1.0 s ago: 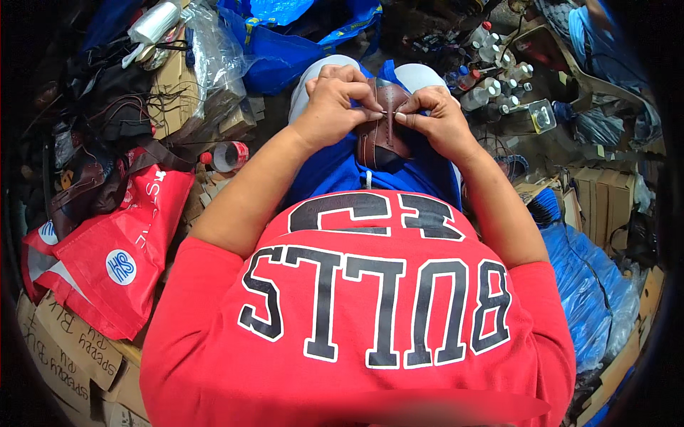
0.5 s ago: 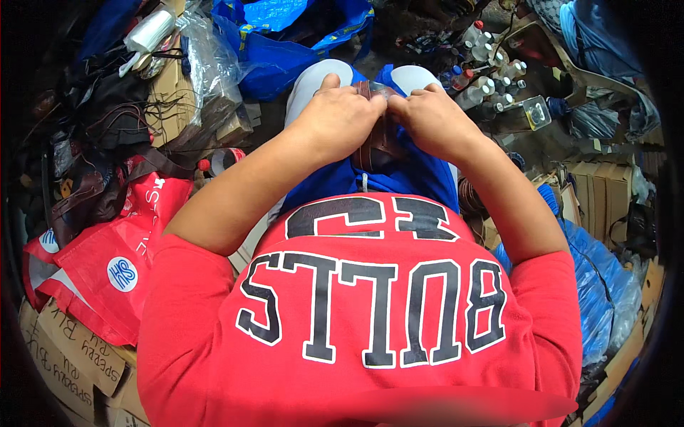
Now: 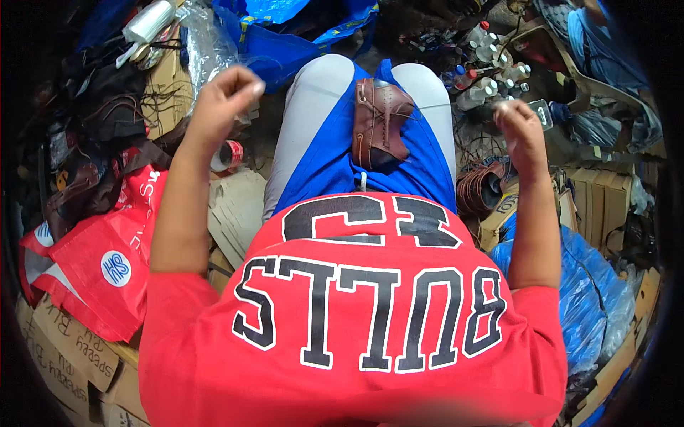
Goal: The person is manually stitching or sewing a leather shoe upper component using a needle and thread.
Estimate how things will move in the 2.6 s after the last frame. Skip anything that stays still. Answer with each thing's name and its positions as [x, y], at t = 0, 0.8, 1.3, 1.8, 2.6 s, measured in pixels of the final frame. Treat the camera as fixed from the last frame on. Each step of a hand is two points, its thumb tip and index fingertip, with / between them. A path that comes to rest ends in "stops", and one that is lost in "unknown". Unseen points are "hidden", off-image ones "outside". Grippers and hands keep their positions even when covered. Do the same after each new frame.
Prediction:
sewing needle and thread: [425, 107] [428, 123] [399, 117] [413, 115] [402, 114]
left hand: [257, 89]/[257, 90] [268, 99]/[257, 102] [373, 108]/[383, 80] [380, 106]/[388, 81] [380, 109]/[389, 80]
right hand: [499, 106]/[494, 109] [471, 135]/[484, 138] [407, 120]/[402, 96] [426, 126]/[421, 117] [417, 119]/[409, 112]

